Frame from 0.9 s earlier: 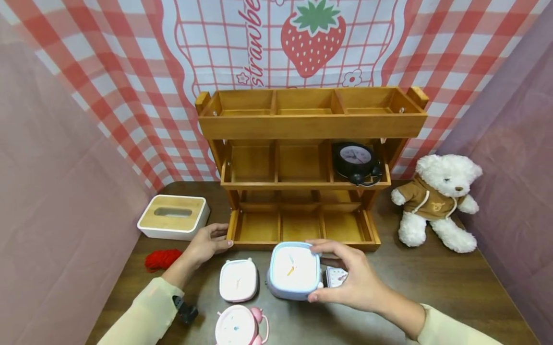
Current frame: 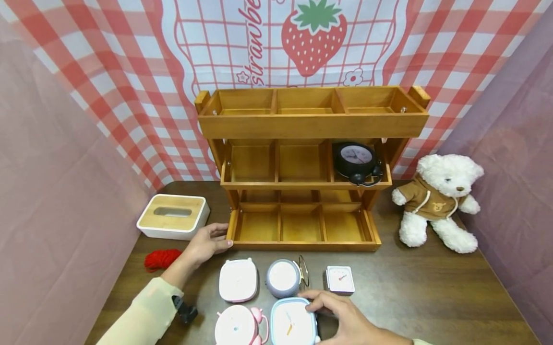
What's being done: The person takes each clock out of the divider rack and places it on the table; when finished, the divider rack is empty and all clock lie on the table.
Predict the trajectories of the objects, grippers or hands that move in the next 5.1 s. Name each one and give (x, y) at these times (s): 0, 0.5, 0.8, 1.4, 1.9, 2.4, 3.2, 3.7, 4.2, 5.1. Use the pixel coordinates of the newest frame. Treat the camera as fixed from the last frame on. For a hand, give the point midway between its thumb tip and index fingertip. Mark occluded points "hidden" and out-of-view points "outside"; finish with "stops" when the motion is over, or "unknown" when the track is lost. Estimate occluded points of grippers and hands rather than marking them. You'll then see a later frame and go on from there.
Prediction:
black round alarm clock: (356, 160) (356, 160) (356, 160) (356, 160) (356, 160) (356, 160) (355, 161) (358, 168) (355, 171) (357, 176)
right hand: (309, 329) (309, 326) (308, 327) (314, 312) (343, 233) (370, 186) (359, 173) (363, 175) (364, 170) (362, 179)

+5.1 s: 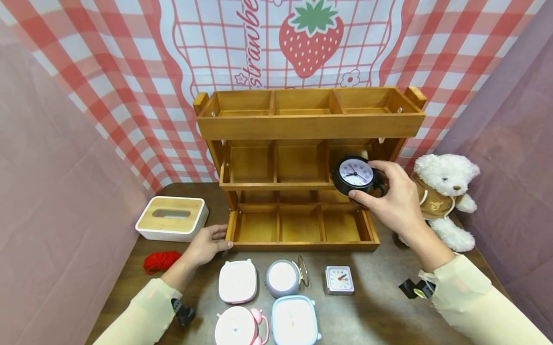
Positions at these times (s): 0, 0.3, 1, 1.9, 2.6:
black round alarm clock: (355, 176) (356, 179) (361, 215) (361, 310) (356, 321)
right hand: (360, 179) (362, 182) (369, 224) (371, 317) (365, 330)

